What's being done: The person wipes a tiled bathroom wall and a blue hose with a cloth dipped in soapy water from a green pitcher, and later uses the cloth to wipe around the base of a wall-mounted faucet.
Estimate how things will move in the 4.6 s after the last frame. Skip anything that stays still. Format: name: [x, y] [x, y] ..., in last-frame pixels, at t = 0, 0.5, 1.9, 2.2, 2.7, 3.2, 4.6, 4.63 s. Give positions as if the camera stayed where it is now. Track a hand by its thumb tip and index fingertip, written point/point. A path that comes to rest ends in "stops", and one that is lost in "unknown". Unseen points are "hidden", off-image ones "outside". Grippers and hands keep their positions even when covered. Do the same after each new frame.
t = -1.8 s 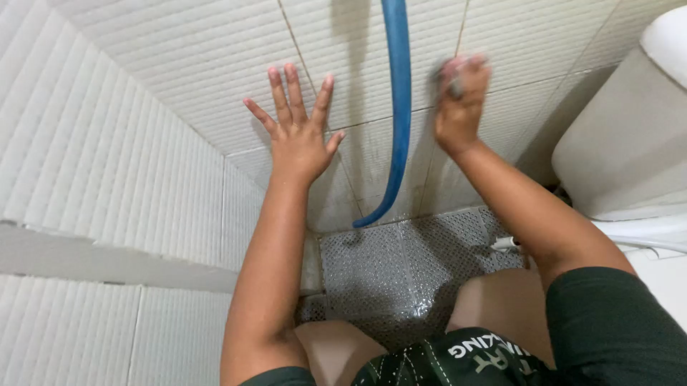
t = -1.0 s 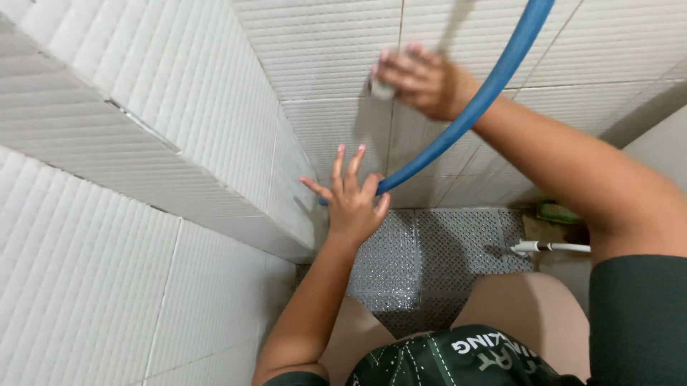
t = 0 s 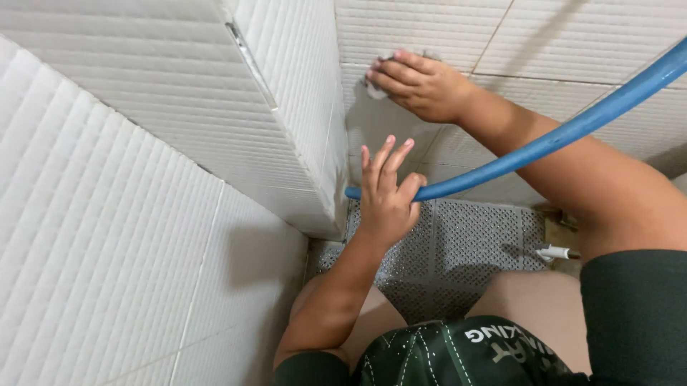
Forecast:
grey cloth: [380, 84] [511, 67] hidden [527, 202] [489, 214] [459, 224] [423, 251] [423, 252]
blue hose: [542, 147] [563, 130] [499, 172] stops
green plastic pitcher with long handle: hidden hidden outside outside [507, 232] [443, 244] [448, 244] [448, 244]
left hand: [414, 184]/[418, 186] [440, 191]/[440, 177] outside [674, 284]/[683, 250] [459, 302]/[466, 296] [392, 290]/[392, 279] [418, 242]/[416, 233] [421, 240]/[419, 231]
right hand: [393, 89]/[375, 69] [517, 70]/[507, 56] [526, 205]/[510, 192] [554, 216]/[533, 205] [522, 230]/[510, 222] [458, 237]/[460, 225] [418, 249]/[422, 252] [418, 246]/[422, 249]

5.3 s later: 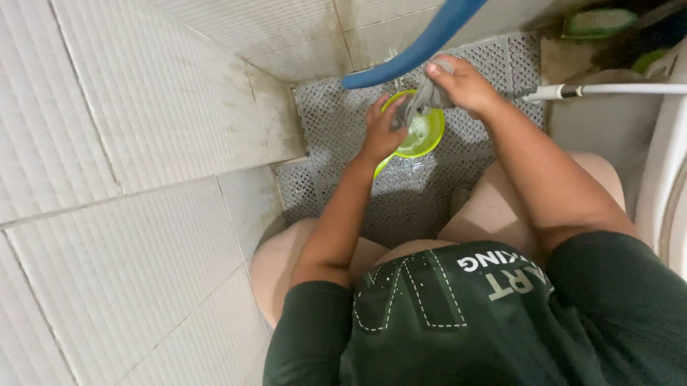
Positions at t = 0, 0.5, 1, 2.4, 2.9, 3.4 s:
grey cloth: [423, 96] [418, 94] [419, 82] outside outside outside
left hand: [405, 125]/[402, 101] [414, 93]/[416, 90] [405, 62]/[394, 45] [383, 159]/[384, 142] [414, 142]/[417, 121] [424, 148]/[429, 129]
right hand: [428, 69]/[424, 72] [435, 64]/[441, 51] [433, 50]/[416, 55] outside outside outside

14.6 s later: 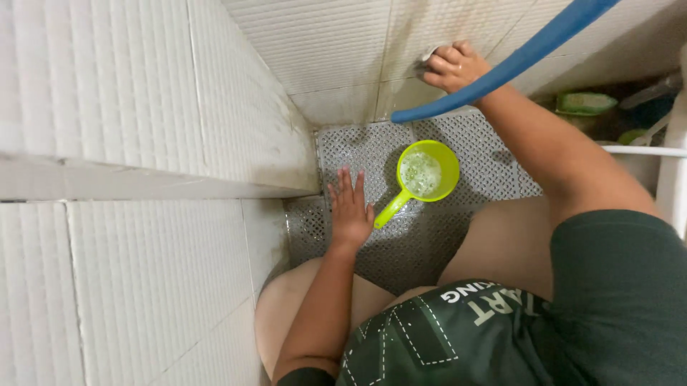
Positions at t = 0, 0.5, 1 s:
grey cloth: [427, 61] [459, 33] hidden
left hand: [371, 205]/[358, 172] [371, 203]/[361, 170] [371, 72]/[387, 18]
right hand: [434, 76]/[427, 70] [453, 60]/[452, 59] [502, 6]/outside

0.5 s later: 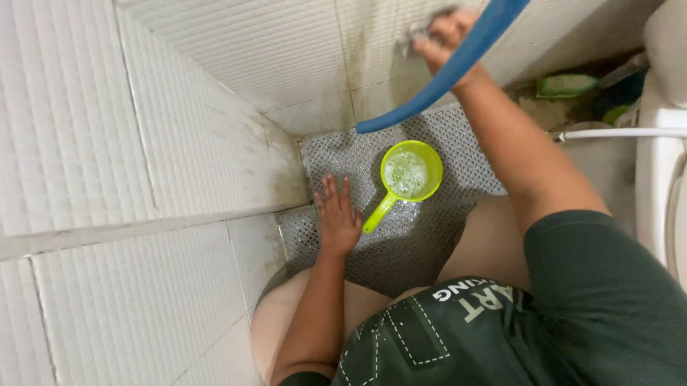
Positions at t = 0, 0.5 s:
left hand: [357, 210]/[343, 178] [332, 87]/[337, 35]
right hand: [421, 61]/[420, 61] [462, 4]/outside

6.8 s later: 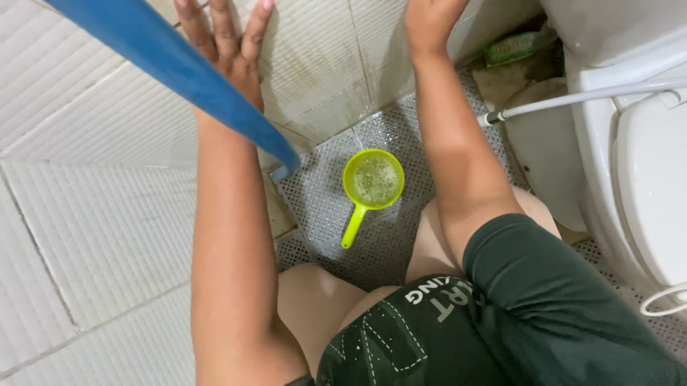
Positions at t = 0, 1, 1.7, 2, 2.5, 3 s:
grey cloth: hidden outside [405, 25] [390, 41] [377, 7] [358, 122]
left hand: [216, 48]/[258, 10] [225, 49]/[264, 11] [224, 49]/[264, 10] [233, 47]/[266, 12] [242, 48]/outside [258, 92]/[260, 81]
right hand: [436, 1]/outside outside outside [383, 64]/[382, 39] [377, 27]/outside [371, 125]/[350, 106]

